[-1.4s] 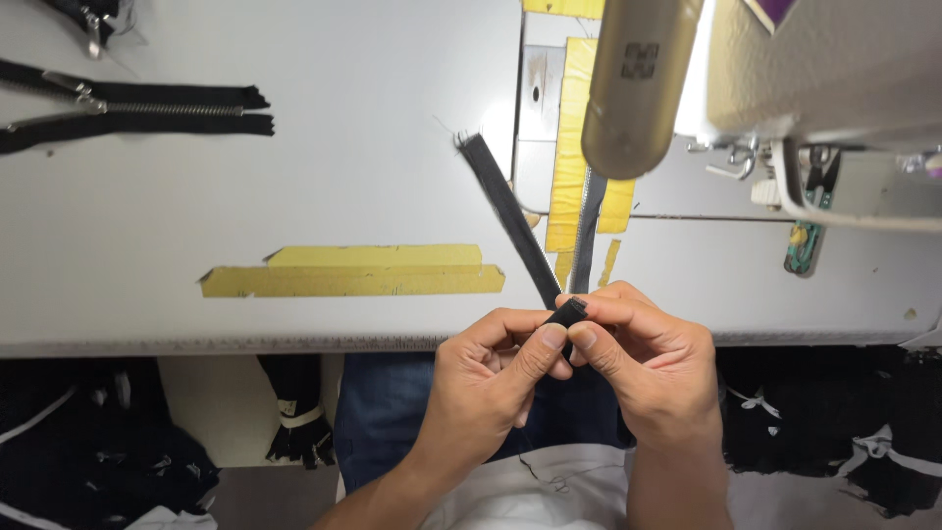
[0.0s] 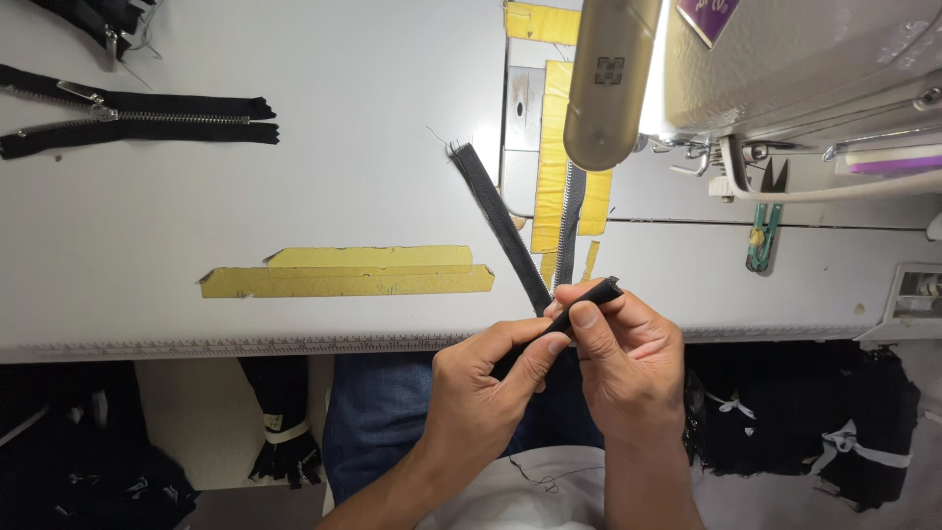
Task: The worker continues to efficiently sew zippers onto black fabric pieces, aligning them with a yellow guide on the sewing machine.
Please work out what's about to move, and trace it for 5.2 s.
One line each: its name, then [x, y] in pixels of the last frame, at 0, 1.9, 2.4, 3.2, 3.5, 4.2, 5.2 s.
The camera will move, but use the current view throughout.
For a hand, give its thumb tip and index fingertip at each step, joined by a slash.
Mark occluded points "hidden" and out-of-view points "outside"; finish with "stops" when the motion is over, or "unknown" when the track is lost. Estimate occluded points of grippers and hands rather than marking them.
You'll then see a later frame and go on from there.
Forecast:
black fabric strip: [548, 333] [781, 473] [693, 370] [591, 332] [587, 310] [577, 229] [567, 249]
open black metal-toothed zipper: [521, 265] [521, 265] [521, 265] [521, 265] [521, 265] [521, 265] [480, 206]
right hand: [582, 319]/[564, 304] [843, 453]/[804, 412] [733, 327]/[710, 307] [654, 246]/[639, 248] [622, 214]/[614, 206] [597, 138]/[624, 113] [590, 152]/[591, 141]

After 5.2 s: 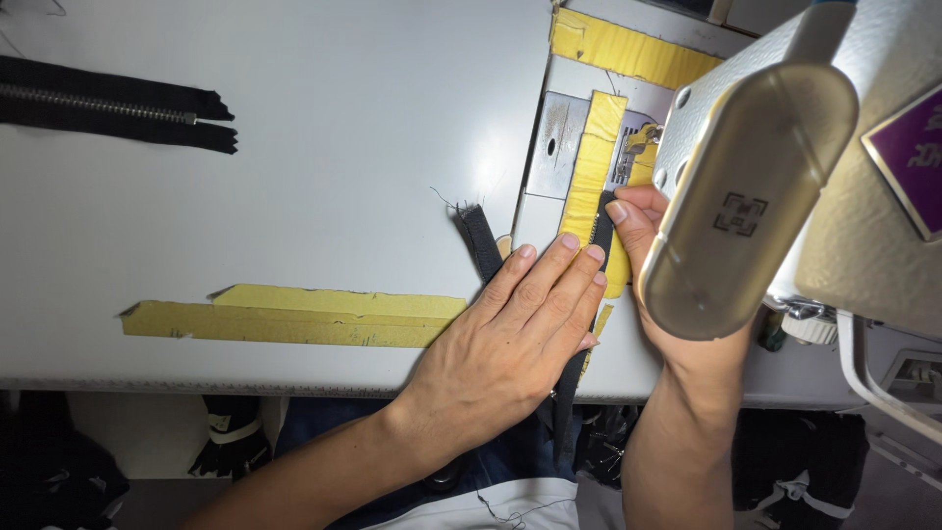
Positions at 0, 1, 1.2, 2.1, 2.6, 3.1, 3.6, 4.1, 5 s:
black fabric strip: [584, 333] [598, 344] [596, 345] [590, 338] [588, 334] [590, 321] [588, 315] [584, 319] [627, 309]
open black metal-toothed zipper: [489, 262] [546, 372] [542, 372] [535, 355] [534, 353] [543, 338] [542, 332] [545, 325] [539, 313]
left hand: [600, 341]/[606, 281] [581, 256]/[609, 251] [589, 262]/[609, 253] [593, 250]/[617, 223] [585, 251]/[615, 227] [600, 228]/[624, 204] [601, 224]/[625, 201] [612, 224]/[618, 202] [523, 432]/[505, 405]
right hand: [626, 215]/[630, 203] [663, 276]/[665, 260] [664, 271]/[637, 295] [627, 272]/[625, 252] [620, 278]/[626, 237] [626, 257]/[633, 209] [623, 255]/[636, 202] [621, 255]/[637, 205] [632, 427]/[635, 413]

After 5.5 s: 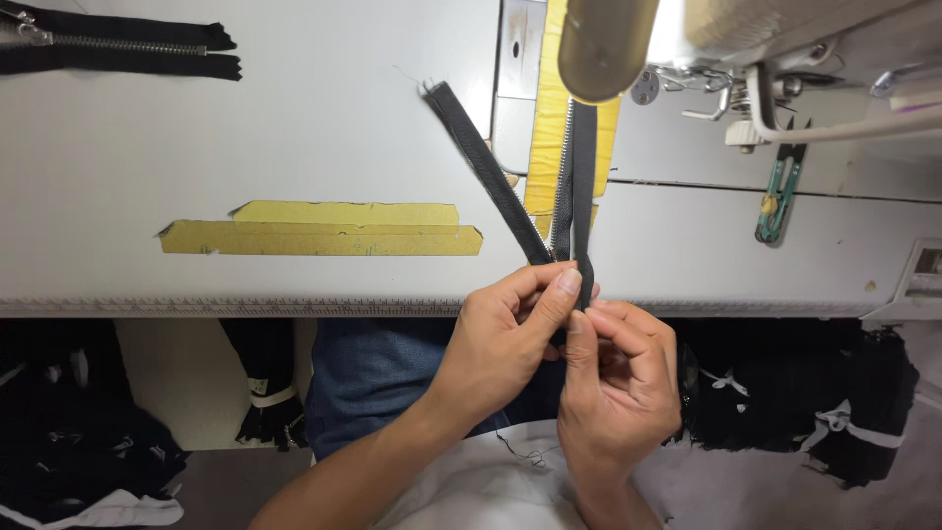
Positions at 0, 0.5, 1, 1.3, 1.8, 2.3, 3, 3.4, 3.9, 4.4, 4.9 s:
black fabric strip: [583, 206] [581, 210] [569, 203] [572, 198] [629, 190] [558, 190] [571, 179] [585, 183] [597, 179] [566, 181] [569, 176]
open black metal-toothed zipper: [523, 228] [523, 228] [523, 225] [520, 219] [500, 194] [503, 186] [524, 230] [520, 233] [531, 234] stops
left hand: [572, 288]/[591, 287] [578, 299]/[594, 301] [558, 292]/[586, 314] [559, 295]/[592, 308] [564, 274]/[560, 241] [553, 282]/[552, 234] [575, 162]/[592, 121] [558, 148]/[564, 130] [570, 148]/[568, 134] [563, 141]/[568, 117] [565, 151]/[572, 131]
right hand: [582, 324]/[592, 326] [582, 327]/[583, 338] [637, 343]/[661, 326] [592, 299]/[610, 257] [641, 226]/[652, 195] [564, 258]/[559, 225] [567, 254]/[562, 227] [566, 255]/[563, 229] [589, 254]/[589, 223] [556, 261]/[555, 232] [559, 259]/[554, 230]

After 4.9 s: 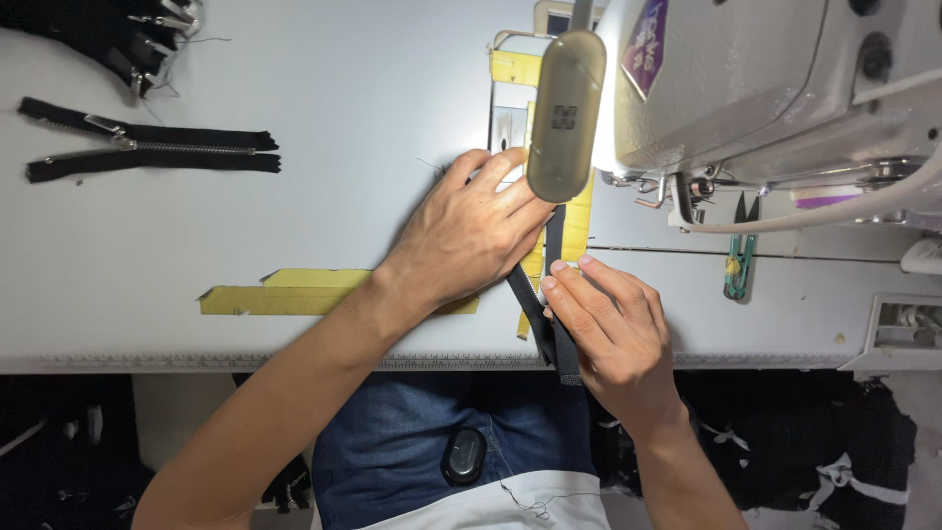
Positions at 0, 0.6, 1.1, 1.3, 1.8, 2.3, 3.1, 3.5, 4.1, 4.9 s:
black fabric strip: [555, 246] [564, 249] [554, 247] [554, 247] [552, 246] [552, 240] [552, 244] [548, 248] [579, 250] [541, 269]
open black metal-toothed zipper: [525, 293] [527, 291] [523, 288] [522, 288] [520, 287] [522, 284] [521, 285] [511, 274] [509, 284] [518, 285]
left hand: [551, 225]/[556, 208] [542, 210]/[534, 199] [527, 198]/[536, 204] [525, 201]/[539, 202] [526, 200]/[544, 196] [527, 198]/[539, 197] [518, 185]/[538, 165] [528, 154]/[522, 166] [554, 170]/[539, 197] [542, 209]/[518, 212]
right hand: [549, 316]/[543, 292] [555, 310]/[548, 285] [549, 310]/[540, 288] [551, 311]/[543, 289] [546, 312]/[539, 285] [544, 309]/[542, 279] [553, 302]/[544, 281] [555, 305]/[553, 277] [585, 288]/[592, 268] [588, 222]/[595, 214]

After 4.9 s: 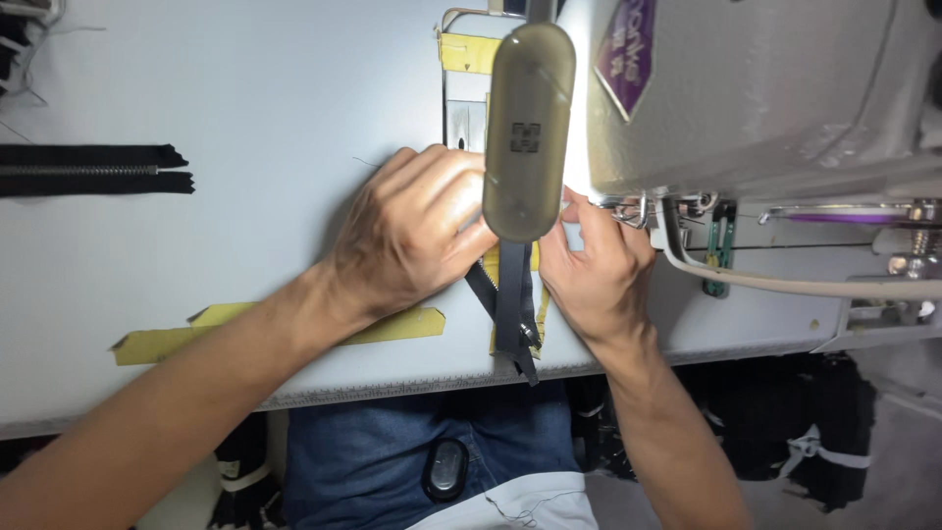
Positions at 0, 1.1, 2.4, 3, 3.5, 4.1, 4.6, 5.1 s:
black fabric strip: [511, 272] [525, 257] [500, 257] [519, 254] [519, 249] [522, 254] [520, 246] [522, 246]
open black metal-toothed zipper: [486, 291] [530, 318] [522, 309] [481, 288] [471, 279] [477, 285] [473, 273] [474, 271]
left hand: [507, 207]/[480, 212] [514, 198]/[507, 184] [530, 189]/[526, 187] [491, 199]/[497, 201] [486, 169]/[481, 176] [486, 179]/[484, 179] [480, 168]/[485, 148] [495, 161]/[496, 156]
right hand: [560, 214]/[567, 205] [571, 187]/[552, 211] [556, 236]/[555, 219] [550, 199]/[532, 190] [562, 199]/[522, 185] [545, 196]/[523, 184] [545, 196]/[522, 179] [537, 196]/[519, 180]

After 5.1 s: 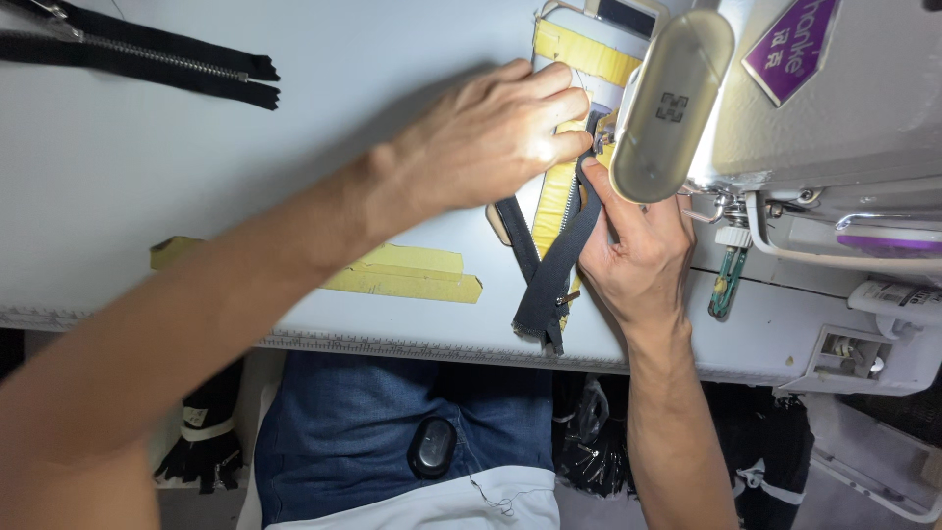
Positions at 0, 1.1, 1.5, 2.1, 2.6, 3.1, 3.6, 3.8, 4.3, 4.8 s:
black fabric strip: [575, 236] [576, 234] [573, 241] [573, 223] [568, 230] [579, 244] [597, 268] [598, 264] [595, 262] [597, 245]
open black metal-toothed zipper: [524, 250] [523, 245] [522, 251] [504, 191] [531, 219] [535, 248] stops
left hand: [572, 150]/[571, 147] [571, 165]/[562, 149] [572, 155]/[555, 148] [533, 248]/[551, 234] [543, 310]/[556, 272] [540, 264]/[538, 234] [578, 326]/[579, 332] [589, 314]/[608, 329] [604, 324]/[608, 352] [602, 341]/[602, 361]
right hand: [598, 193]/[589, 173] [609, 194]/[588, 172] [602, 192]/[593, 170] [588, 256]/[591, 233] [555, 255]/[556, 263] [576, 325]/[577, 320] [595, 359]/[622, 350] [598, 359]/[630, 348] [601, 396]/[659, 388] [600, 270]/[604, 254]

